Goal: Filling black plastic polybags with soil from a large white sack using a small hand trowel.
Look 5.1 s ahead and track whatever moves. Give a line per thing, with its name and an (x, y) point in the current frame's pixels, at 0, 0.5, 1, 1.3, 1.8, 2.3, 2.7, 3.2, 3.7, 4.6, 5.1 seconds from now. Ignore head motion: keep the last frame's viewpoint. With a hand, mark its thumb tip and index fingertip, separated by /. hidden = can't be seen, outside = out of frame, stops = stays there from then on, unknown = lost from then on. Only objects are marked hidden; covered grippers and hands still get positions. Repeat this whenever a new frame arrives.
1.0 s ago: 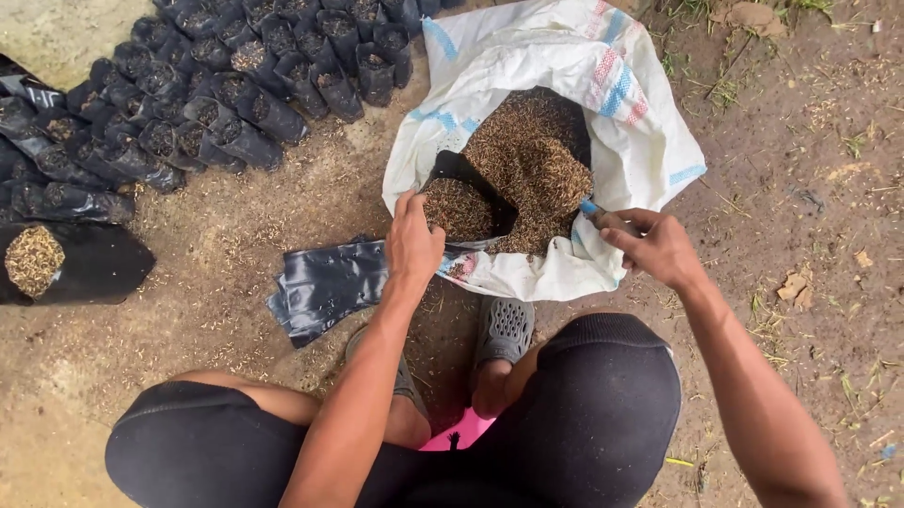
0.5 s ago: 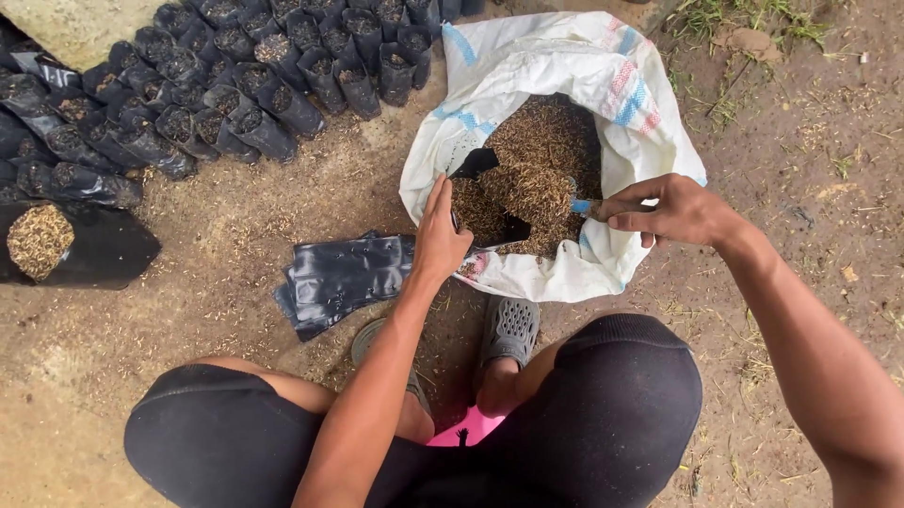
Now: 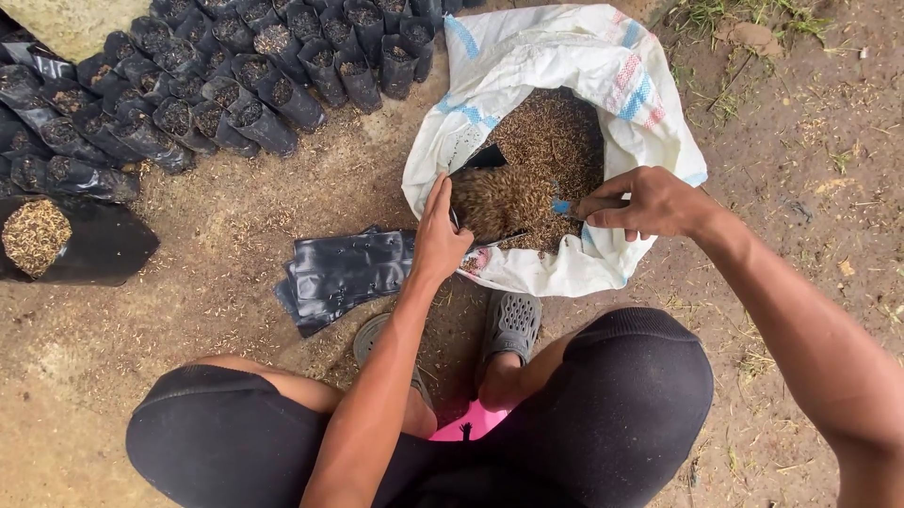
small blue hand trowel: (557, 206) (556, 201) (549, 196) (545, 191) (572, 161) (562, 218) (556, 199) (569, 196) (586, 192) (550, 192) (547, 190)
right hand: (584, 223)/(583, 205) (580, 219)/(581, 198) (579, 210)/(583, 191) (576, 207)/(579, 191) (621, 208)/(619, 170) (588, 255)/(591, 234) (558, 233)/(570, 219) (575, 233)/(581, 223) (640, 232)/(626, 216) (583, 212)/(582, 198) (583, 222)/(581, 196)

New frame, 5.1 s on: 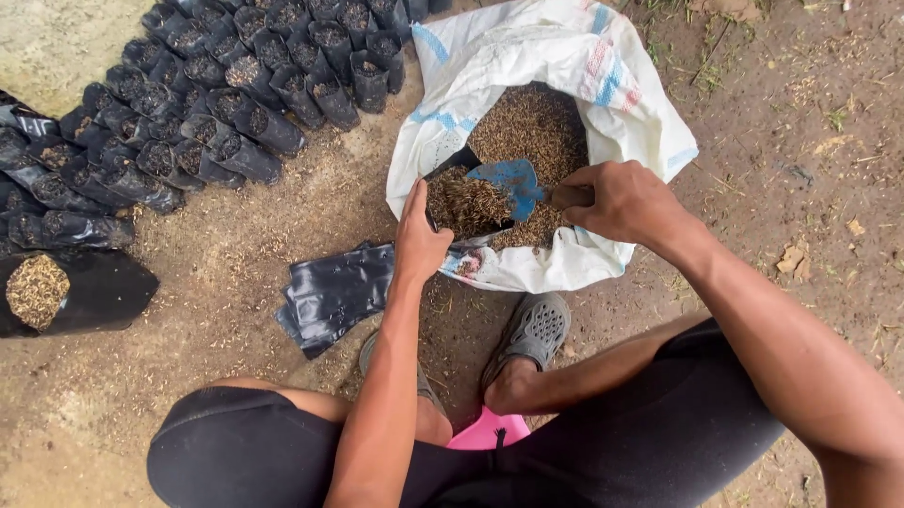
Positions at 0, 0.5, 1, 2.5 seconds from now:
small blue hand trowel: (524, 189) (610, 163) (518, 192) (542, 197)
right hand: (563, 217)/(560, 190) (648, 205)/(648, 182) (516, 218)/(524, 208) (588, 221)/(577, 207)

